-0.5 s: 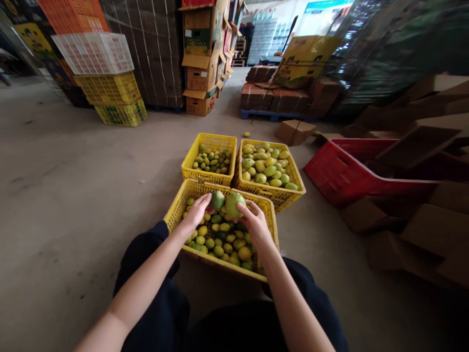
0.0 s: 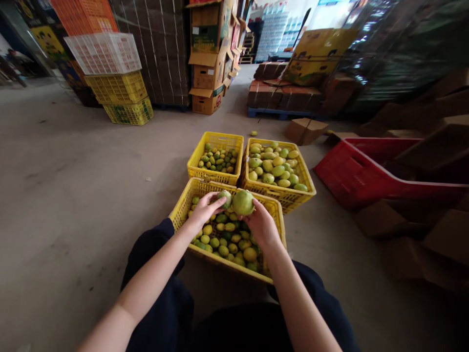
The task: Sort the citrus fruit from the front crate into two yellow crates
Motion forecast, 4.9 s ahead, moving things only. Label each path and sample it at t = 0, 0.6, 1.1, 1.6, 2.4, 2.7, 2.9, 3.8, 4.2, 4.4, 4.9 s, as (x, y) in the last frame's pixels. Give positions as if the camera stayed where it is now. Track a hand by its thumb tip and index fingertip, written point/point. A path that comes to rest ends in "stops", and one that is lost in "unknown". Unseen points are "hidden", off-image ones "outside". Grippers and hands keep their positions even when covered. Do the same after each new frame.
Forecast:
left hand: (225, 197)/(222, 195) (226, 198)/(229, 195) (222, 190)/(226, 200) (220, 190)/(231, 205) (233, 206)/(227, 191) (222, 193)/(222, 190) (229, 198)/(231, 194) (219, 195)/(235, 197) (219, 194)/(228, 199) (223, 196)/(229, 204) (236, 209)/(223, 195)
right hand: (251, 198)/(244, 198) (248, 199)/(244, 194) (252, 199)/(243, 199) (252, 196)/(236, 207) (242, 208)/(252, 195) (249, 205)/(253, 197) (251, 201)/(246, 200) (247, 202)/(235, 208) (248, 199)/(233, 211) (247, 200)/(236, 207) (236, 213)/(251, 199)

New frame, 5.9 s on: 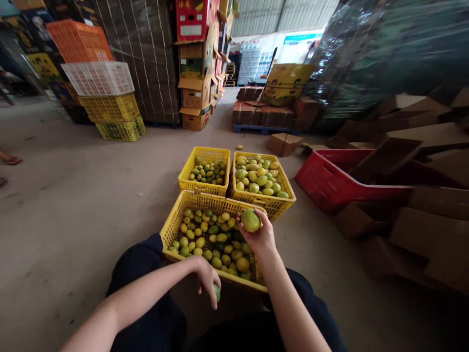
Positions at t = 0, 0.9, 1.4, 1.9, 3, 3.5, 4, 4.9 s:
large yellow-green citrus fruit: (251, 220) (241, 234) hidden hidden hidden hidden hidden hidden
left hand: (220, 301)/(219, 287) (204, 212)/(204, 215) (206, 213)/(207, 217) (203, 210)/(204, 216) (195, 222)/(194, 225) unknown
right hand: (252, 209)/(247, 209) (242, 221)/(237, 223) (252, 196)/(255, 192) (226, 260)/(227, 256) (232, 221)/(237, 222) (237, 219)/(238, 221) (237, 214)/(237, 216) (228, 209)/(226, 213)

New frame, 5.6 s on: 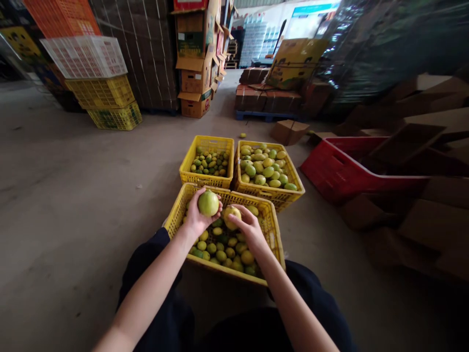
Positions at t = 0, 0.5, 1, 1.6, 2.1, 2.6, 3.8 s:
pale yellow citrus fruit: (232, 216) (234, 214) (235, 214) (227, 209) (223, 206) (216, 206) (230, 294)
light green citrus fruit: (208, 203) (212, 210) (211, 208) (224, 221) (240, 219) (235, 215) (265, 218)
left hand: (205, 188)/(218, 195) (211, 196)/(215, 197) (210, 191)/(212, 194) (224, 205)/(229, 201) (219, 196)/(223, 198) (211, 192)/(223, 194) (249, 301)/(241, 298)
right hand: (228, 215)/(228, 207) (232, 219)/(234, 205) (239, 212)/(236, 205) (220, 225)/(226, 201) (232, 221)/(235, 207) (224, 223)/(241, 206) (271, 205)/(264, 208)

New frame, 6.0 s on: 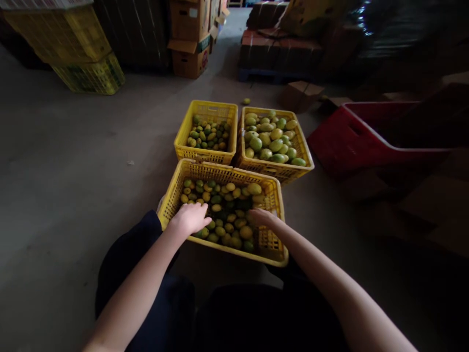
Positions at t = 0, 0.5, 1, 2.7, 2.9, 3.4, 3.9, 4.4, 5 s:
bright yellow lemon: hidden hidden hidden (220, 194) (221, 191) (226, 192) (202, 178) (213, 190) (214, 192)
dark green citrus fruit: hidden hidden hidden (295, 220) (266, 213) (270, 201) (251, 206) (252, 205) (257, 199)
left hand: (210, 218)/(206, 209) (197, 212)/(192, 207) (197, 213)/(192, 208) (221, 185)/(222, 190) (224, 177)/(228, 195) (217, 191)/(230, 188) (192, 162)/(216, 161) (210, 172)/(223, 164) (211, 178)/(224, 174)

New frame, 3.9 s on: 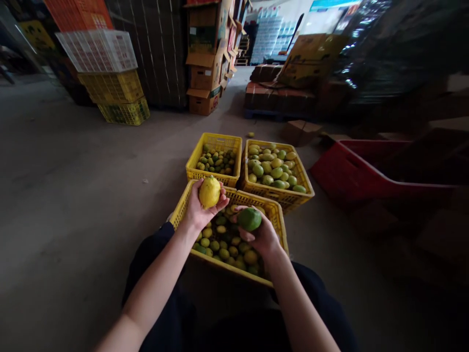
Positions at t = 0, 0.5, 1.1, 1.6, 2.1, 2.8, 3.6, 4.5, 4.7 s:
bright yellow lemon: (210, 192) (218, 202) (219, 206) (236, 220) (236, 220) (253, 222) (260, 217) (256, 214) (254, 214)
dark green citrus fruit: (249, 219) (250, 217) (255, 214) (241, 206) (226, 204) (208, 207) (204, 197) (206, 197) (215, 201)
left hand: (203, 179)/(221, 180) (216, 187)/(226, 183) (217, 194)/(227, 191) (232, 206)/(244, 198) (226, 198)/(229, 201) (209, 196)/(215, 199) (201, 189)/(209, 188) (206, 192)/(215, 186) (212, 193)/(221, 189)
right hand: (249, 206)/(236, 210) (251, 207)/(246, 212) (262, 200)/(253, 202) (230, 223)/(240, 199) (224, 222)/(231, 205) (257, 206)/(248, 207) (265, 205)/(260, 206) (261, 203)/(253, 203) (258, 203)/(250, 203)

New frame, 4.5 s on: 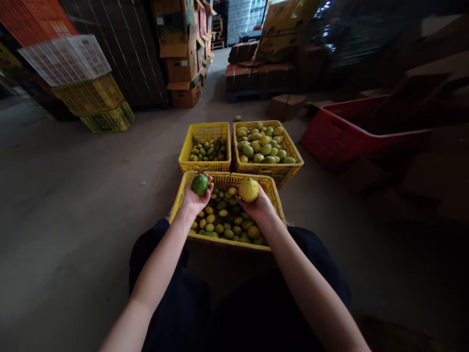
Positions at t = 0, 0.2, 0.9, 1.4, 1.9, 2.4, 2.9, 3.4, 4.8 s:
bright yellow lemon: (248, 190) (246, 189) (240, 184) (240, 183) (244, 177) (242, 178) (257, 185) (266, 189) hidden
dark green citrus fruit: (199, 184) (208, 185) (211, 183) (210, 180) (208, 175) (212, 173) (219, 192) (226, 189) hidden
left hand: (199, 179)/(206, 172) (204, 178)/(212, 173) (204, 182)/(214, 174) (202, 177)/(214, 173) (214, 177)/(202, 170) (215, 179)/(206, 168) (222, 186)/(227, 188) (227, 196)/(223, 197) (214, 213)/(209, 209)
right hand: (251, 179)/(244, 181) (248, 179)/(240, 180) (246, 181)/(237, 176) (246, 177)/(235, 179) (241, 179)/(249, 174) (238, 184)/(247, 177) (262, 174)/(252, 171) (266, 179)/(262, 180) (257, 185)/(256, 183)

